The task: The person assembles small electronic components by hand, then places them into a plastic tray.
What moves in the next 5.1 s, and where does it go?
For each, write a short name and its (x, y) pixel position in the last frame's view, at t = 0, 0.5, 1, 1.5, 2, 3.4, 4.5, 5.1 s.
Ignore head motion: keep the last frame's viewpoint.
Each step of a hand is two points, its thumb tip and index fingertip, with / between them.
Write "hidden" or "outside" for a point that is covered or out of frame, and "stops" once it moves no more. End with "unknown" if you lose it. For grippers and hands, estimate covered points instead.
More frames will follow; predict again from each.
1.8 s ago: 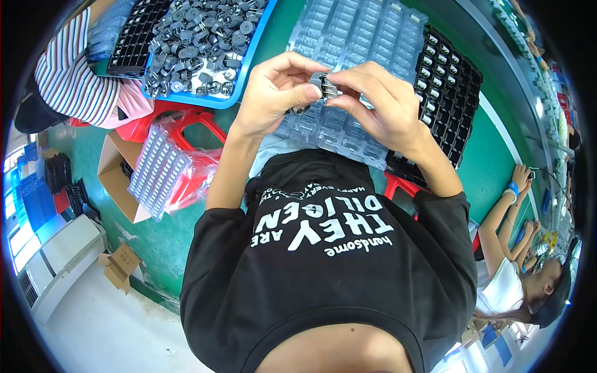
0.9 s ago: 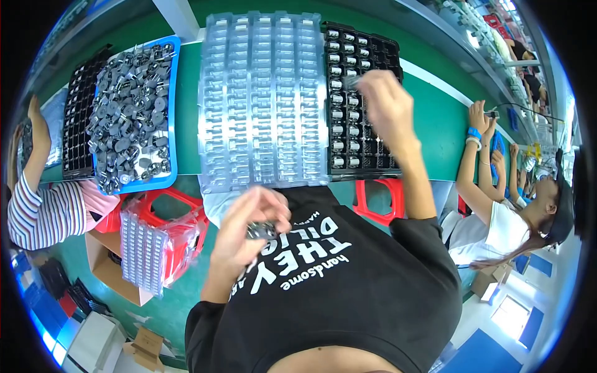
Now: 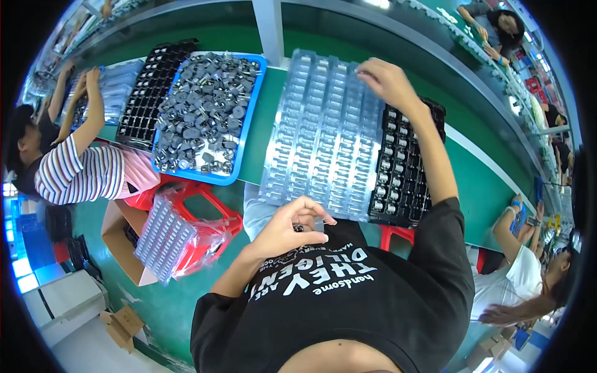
gray round cap with metal pins: (304, 219) (296, 181) (286, 169) (276, 167) (283, 175) (301, 178) (416, 145) hidden
small silver cylindrical motor: hidden hidden (331, 67) (311, 156) (292, 175) (308, 179) (420, 146) hidden
gray round cap with metal pins: (298, 228) (269, 194) (266, 197) (262, 195) (268, 204) (284, 202) (292, 181) hidden
left hand: (322, 238)/(327, 209) (289, 193)/(289, 171) (274, 176)/(279, 155) (254, 155)/(283, 162) (263, 156)/(290, 181) (292, 158)/(305, 182) (303, 187)/(307, 178) (305, 188)/(311, 167)
right hand: (364, 77)/(363, 73) (329, 71)/(324, 65) (326, 71)/(324, 65) (317, 157)/(307, 140) (313, 185)/(297, 175) (321, 184)/(305, 170) (423, 151)/(424, 148) (387, 90)/(384, 85)

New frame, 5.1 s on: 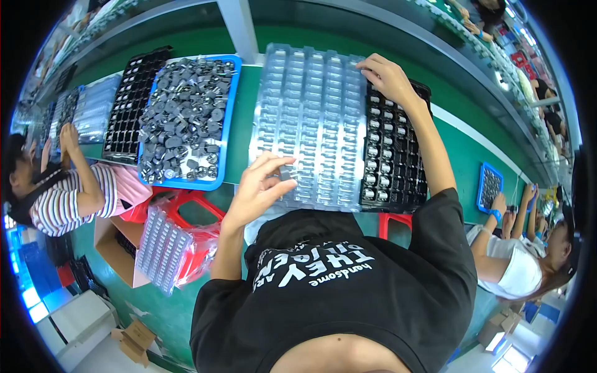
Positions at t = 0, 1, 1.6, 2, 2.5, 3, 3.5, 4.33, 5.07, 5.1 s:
gray round cap with metal pins: hidden (274, 166) (290, 187) (291, 192) (294, 196) (294, 179) (388, 132) hidden hidden hidden
small silver cylindrical motor: hidden (315, 146) (299, 190) (303, 195) (306, 197) (306, 179) (393, 132) hidden hidden hidden
left hand: (290, 182)/(293, 161) (264, 177)/(269, 152) (290, 203)/(282, 171) (290, 205)/(286, 174) (290, 208)/(290, 178) (300, 195)/(288, 168) (215, 155)/(196, 132) (205, 148)/(200, 143) (164, 127)/(169, 120) (159, 127)/(168, 118)
right hand: (365, 73)/(362, 68) (320, 155)/(305, 134) (305, 195)/(295, 182) (309, 196)/(296, 183) (315, 197)/(302, 184) (312, 188)/(301, 172) (394, 137)/(395, 135) (397, 142)/(404, 139) (337, 59)/(333, 53) (337, 60)/(333, 54)

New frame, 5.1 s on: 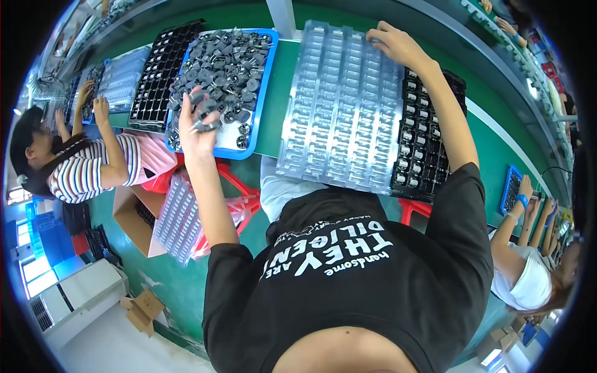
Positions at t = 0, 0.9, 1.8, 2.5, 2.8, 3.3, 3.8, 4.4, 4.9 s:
gray round cap with metal pins: hidden hidden (343, 107) (341, 115) (345, 119) stops
small silver cylindrical motor: hidden (344, 97) (359, 112) (355, 118) (356, 122) stops
handful of gray round caps: (204, 111) (318, 104) (327, 132) (324, 137) (326, 136) (326, 139) stops
left hand: (190, 96)/(200, 88) (308, 80)/(317, 78) (326, 99)/(344, 96) (325, 114)/(323, 101) (333, 121)/(329, 105) (336, 127)/(329, 111) (336, 127)/(326, 113) stops
right hand: (375, 44)/(371, 38) (349, 91)/(342, 86) (362, 120)/(358, 98) (356, 128)/(359, 108) (357, 129)/(359, 113) (361, 131)/(359, 114) unknown

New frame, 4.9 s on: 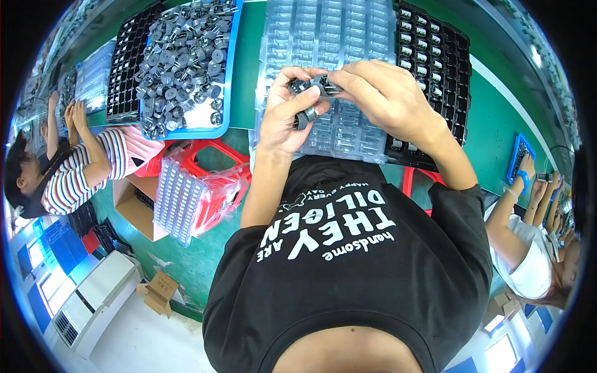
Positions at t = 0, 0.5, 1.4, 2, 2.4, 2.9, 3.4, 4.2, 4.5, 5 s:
gray round cap with metal pins: (322, 86) (294, 113) (260, 187) (278, 169) (311, 134) (454, 100) hidden hidden hidden hidden
small silver cylindrical motor: (335, 89) (329, 138) (271, 195) (290, 177) (317, 135) (459, 103) hidden hidden hidden hidden
handful of gray round caps: (303, 108) (280, 153) (232, 185) (242, 172) (298, 172) (323, 204) (302, 186) (284, 161) (287, 145) (281, 142)
left hand: (314, 91)/(302, 79) (259, 118)/(271, 103) (248, 204)/(246, 157) (268, 189)/(257, 153) (304, 145)/(298, 141) (328, 218)/(339, 207) (311, 193)/(313, 175) (283, 160)/(291, 150) (282, 136)/(300, 119) (264, 126)/(285, 121)
right hand: (344, 96)/(338, 77) (332, 143)/(337, 124) (288, 198)/(246, 197) (296, 181)/(279, 167) (333, 143)/(339, 133) (463, 105)/(466, 105) (441, 114)/(441, 110) (408, 43)/(410, 38) outside outside

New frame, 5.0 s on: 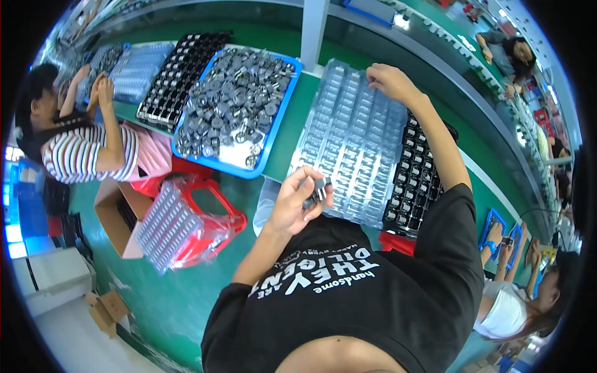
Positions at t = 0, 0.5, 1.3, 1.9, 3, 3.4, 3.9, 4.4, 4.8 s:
handful of gray round caps: (312, 194) (312, 180) (304, 186) (297, 184) (309, 202) (315, 206) (308, 204) (302, 215) (293, 212)
gray round cap with metal pins: hidden hidden (318, 181) (318, 184) (417, 170) (419, 198) hidden hidden hidden
small silver cylindrical motor: hidden (353, 151) (340, 174) (328, 187) (421, 171) (422, 199) hidden hidden hidden
left hand: (305, 178)/(319, 179) (307, 166)/(316, 159) (316, 184)/(306, 178) (320, 189)/(306, 178) (310, 186)/(324, 177) (313, 185)/(334, 180) (300, 183)/(320, 184) (303, 201)/(318, 192) (293, 195)/(309, 188)
right hand: (372, 85)/(373, 79) (356, 160)/(351, 138) (339, 184)/(341, 163) (332, 196)/(331, 177) (426, 177)/(426, 174) (425, 203)/(426, 202) (421, 179)/(423, 176) (359, 79)/(355, 72) (359, 78)/(359, 71)

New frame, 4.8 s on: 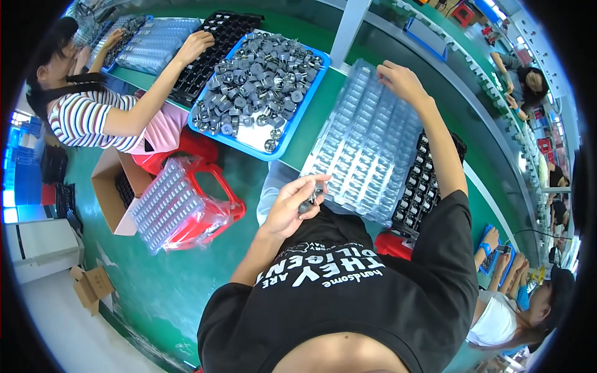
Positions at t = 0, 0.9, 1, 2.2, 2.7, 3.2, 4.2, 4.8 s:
handful of gray round caps: (308, 200) (315, 194) (315, 188) (321, 191) (343, 218) (348, 218) (324, 181) (330, 174)
gray round cap with metal pins: hidden (330, 180) (331, 180) (338, 183) (427, 213) hidden hidden hidden
small silver cylindrical motor: hidden (341, 180) (339, 182) (343, 181) (431, 214) hidden hidden hidden
left hand: (311, 183)/(326, 178) (318, 174)/(318, 175) (323, 179)/(319, 177) (336, 195)/(335, 188) (353, 220)/(365, 209) (353, 221)/(363, 219) (318, 186)/(329, 172) (322, 180)/(331, 164)
right hand: (382, 81)/(382, 75) (345, 186)/(340, 172) (343, 187)/(337, 172) (354, 188)/(354, 180) (434, 218)/(435, 216) (431, 197)/(433, 194) (366, 71)/(367, 67) (360, 165)/(356, 145)

